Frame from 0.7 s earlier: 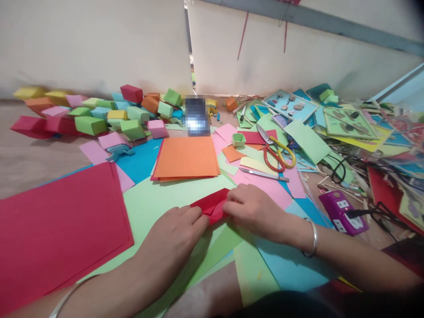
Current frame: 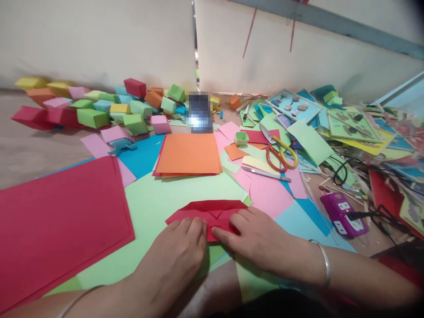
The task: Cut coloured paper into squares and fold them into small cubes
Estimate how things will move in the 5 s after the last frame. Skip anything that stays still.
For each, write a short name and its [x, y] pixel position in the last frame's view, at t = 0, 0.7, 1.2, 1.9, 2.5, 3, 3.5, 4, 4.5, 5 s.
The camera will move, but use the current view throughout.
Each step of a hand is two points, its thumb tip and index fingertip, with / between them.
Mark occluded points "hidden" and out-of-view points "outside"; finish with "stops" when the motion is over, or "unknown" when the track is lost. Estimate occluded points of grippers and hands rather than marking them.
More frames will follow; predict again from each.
folded red paper: [211, 220] [211, 220] [220, 202] [200, 195] [198, 205] [203, 211] [201, 221] [215, 205] [208, 208] [216, 230]
left hand: [183, 236]/[198, 232] [185, 240]/[196, 237] [192, 207]/[209, 194] [196, 186]/[202, 176] [198, 177]/[199, 176] [202, 188]/[210, 184] [193, 193]/[203, 195] [203, 191]/[202, 187] [195, 171]/[201, 175] [206, 187]/[220, 198]
right hand: [227, 233]/[214, 226] [217, 256]/[221, 217] [229, 223]/[224, 203] [216, 189]/[220, 174] [216, 188]/[211, 192] [210, 188]/[215, 182] [215, 199]/[208, 195] [221, 178]/[214, 176] [214, 185]/[211, 188] [214, 194]/[202, 200]

